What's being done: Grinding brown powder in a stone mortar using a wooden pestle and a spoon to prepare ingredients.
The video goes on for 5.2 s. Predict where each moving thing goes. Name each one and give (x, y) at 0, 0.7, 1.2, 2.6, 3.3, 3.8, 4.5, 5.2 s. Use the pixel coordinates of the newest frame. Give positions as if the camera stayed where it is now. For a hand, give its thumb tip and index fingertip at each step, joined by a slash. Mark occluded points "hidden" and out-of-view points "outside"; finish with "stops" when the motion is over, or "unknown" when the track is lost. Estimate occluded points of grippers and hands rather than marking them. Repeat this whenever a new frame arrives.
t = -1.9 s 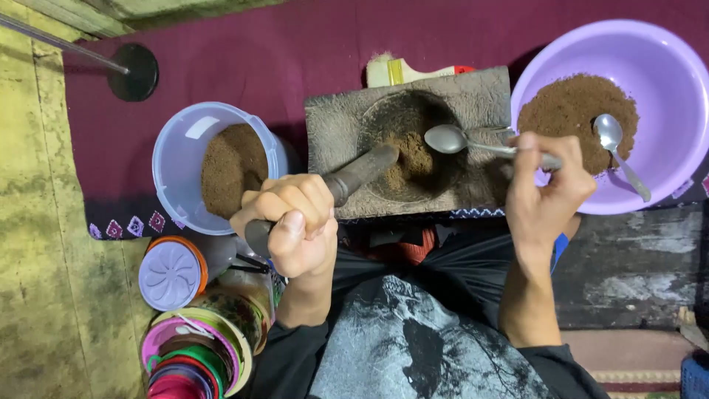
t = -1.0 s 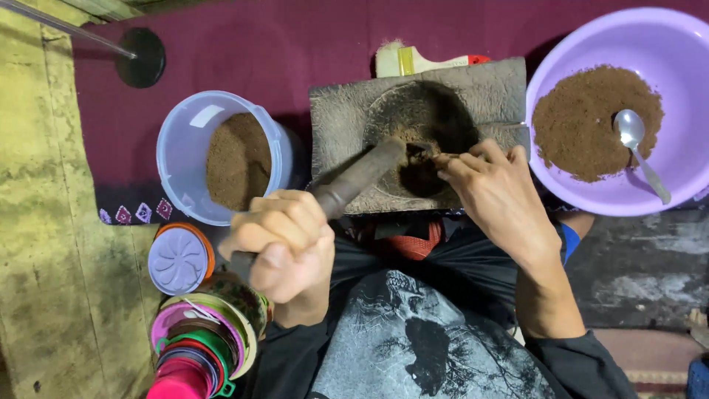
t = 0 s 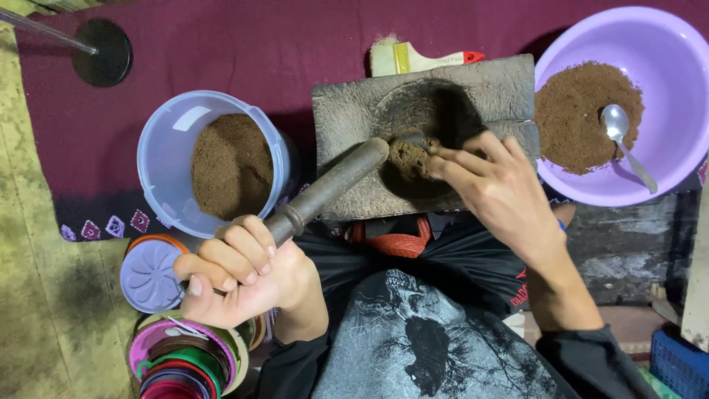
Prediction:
long dark pestle: (301, 209) (309, 215) (317, 205) (318, 202) (336, 218) (347, 200) (355, 184) (355, 180)
metal spoon: (427, 147) (443, 170) (463, 181) (444, 136) (526, 167) (503, 195) (495, 172) (472, 165)
left hand: (198, 282)/(230, 286) (205, 275)/(231, 284) (220, 255)/(242, 267) (218, 250)/(241, 261) (240, 251)/(264, 273) (253, 230)/(277, 253) (263, 218)/(285, 238) (264, 212)/(284, 232)
right hand: (441, 175)/(434, 165) (457, 184)/(452, 172) (478, 189)/(474, 181) (459, 147)/(458, 143) (556, 165)/(559, 158) (536, 213)/(521, 195) (524, 186)/(509, 179) (497, 180)/(487, 177)

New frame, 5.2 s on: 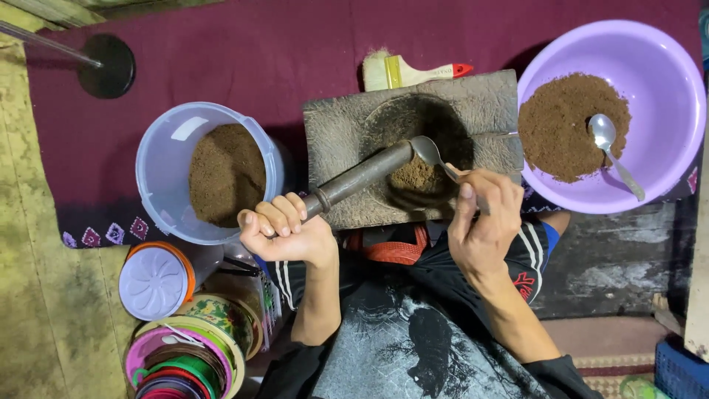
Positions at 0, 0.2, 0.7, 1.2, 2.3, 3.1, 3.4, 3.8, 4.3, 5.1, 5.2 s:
metal spoon: (448, 171) (437, 174) (438, 168) (434, 175) (463, 153) (472, 166) (459, 165) (470, 156) (454, 158) (434, 165) (468, 155)
right hand: (471, 185)/(462, 183) (446, 175)/(441, 177) (455, 176)/(448, 181) (445, 177)/(440, 185) (491, 152)/(482, 152) (499, 164)/(488, 166) (485, 158)/(479, 159) (497, 151)/(489, 152) (478, 148)/(474, 149) (453, 154)/(448, 154) (496, 150)/(489, 146)

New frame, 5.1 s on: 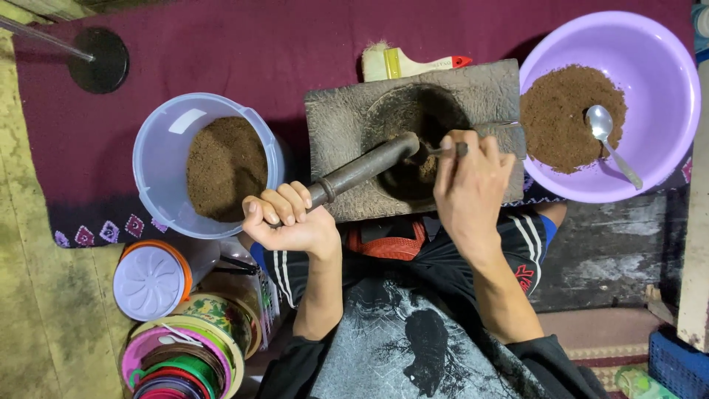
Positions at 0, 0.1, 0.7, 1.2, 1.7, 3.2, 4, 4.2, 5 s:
long dark pestle: (342, 181) (342, 178) (340, 182) (341, 181) (341, 200) (326, 176) stops
metal spoon: (439, 151) (474, 139) (454, 141) (453, 151) (504, 139) (450, 175) (439, 178) (451, 171) (445, 174)
left hand: (252, 205)/(271, 225) (251, 203)/(271, 225) (251, 204)/(270, 225) (251, 202)/(270, 224) (223, 194)/(249, 227) (227, 174)/(234, 193) (235, 182)/(234, 200) (234, 181)/(231, 196) (233, 184)/(228, 195)
right hand: (458, 139)/(453, 139) (502, 134)/(494, 130) (472, 138)/(471, 139) (473, 139)/(471, 138) (551, 141)/(534, 139) (467, 208)/(464, 201) (446, 212)/(441, 207) (460, 199)/(453, 190) (452, 202)/(449, 194)

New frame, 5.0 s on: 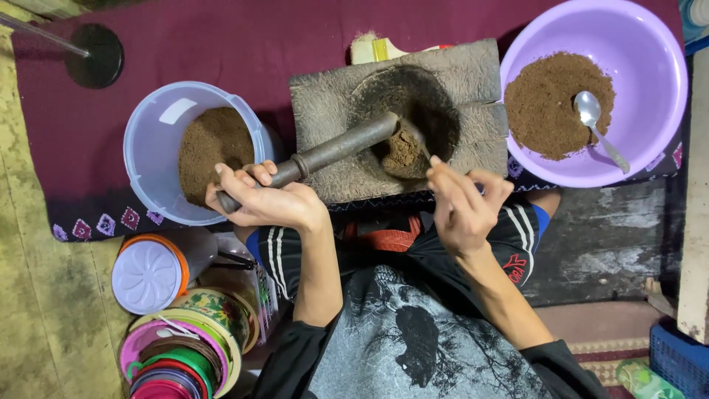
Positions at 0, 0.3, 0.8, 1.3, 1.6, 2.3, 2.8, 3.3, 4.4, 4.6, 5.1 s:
metal spoon: (427, 154) (423, 156) (435, 144) (431, 141) (459, 128) (446, 130) (446, 128) (456, 122) (440, 126) (437, 127) (448, 123)
right hand: (433, 181)/(431, 174) (432, 179)/(429, 176) (451, 158)/(442, 153) (446, 135)/(440, 132) (489, 131)/(483, 127) (469, 127)/(466, 124) (467, 121)/(467, 115) (480, 116)/(480, 108) (464, 121)/(460, 110) (457, 121)/(453, 113) (474, 111)/(473, 109)

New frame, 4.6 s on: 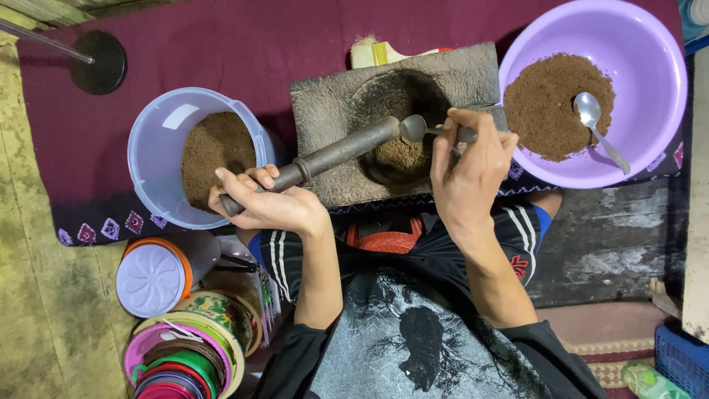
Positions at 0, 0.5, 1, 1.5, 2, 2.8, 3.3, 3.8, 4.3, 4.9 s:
metal spoon: (436, 131) (447, 126) (449, 128) (449, 143) (430, 166) (445, 153) (433, 157) stops
right hand: (456, 124)/(452, 116) (473, 115)/(471, 112) (472, 121)/(473, 111) (467, 167)/(459, 162) (437, 192)/(429, 187) (461, 177)/(455, 169) (446, 182)/(440, 179) (451, 175)/(442, 172) (446, 179)/(432, 177) (453, 176)/(439, 175)

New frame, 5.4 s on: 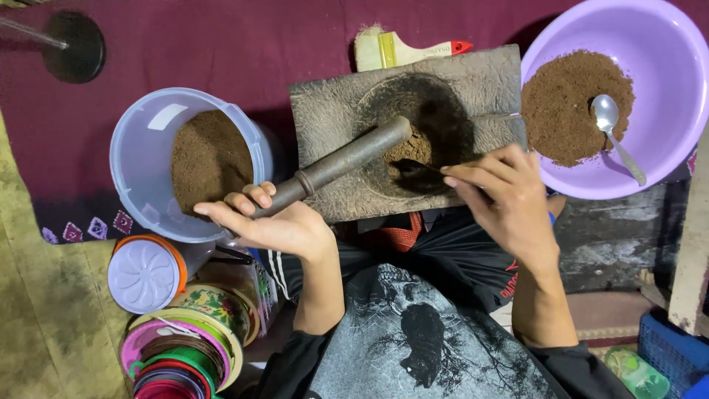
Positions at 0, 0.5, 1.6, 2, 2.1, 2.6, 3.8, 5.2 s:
metal spoon: (433, 172) (438, 140) (471, 151) (453, 138) (451, 147) (450, 150) (417, 167) (423, 176)
left hand: (213, 207)/(233, 211) (199, 215)/(239, 218) (204, 226)/(244, 229) (212, 225)/(239, 225) (211, 225)/(238, 224) (210, 224)/(241, 224) (208, 224)/(242, 225) (200, 222)/(221, 204)
right hand: (453, 176)/(448, 175) (452, 159)/(452, 147) (488, 165)/(495, 154) (472, 156)/(465, 147) (478, 160)/(471, 155) (471, 140)/(469, 143) (435, 169)/(429, 169) (437, 183)/(435, 180)

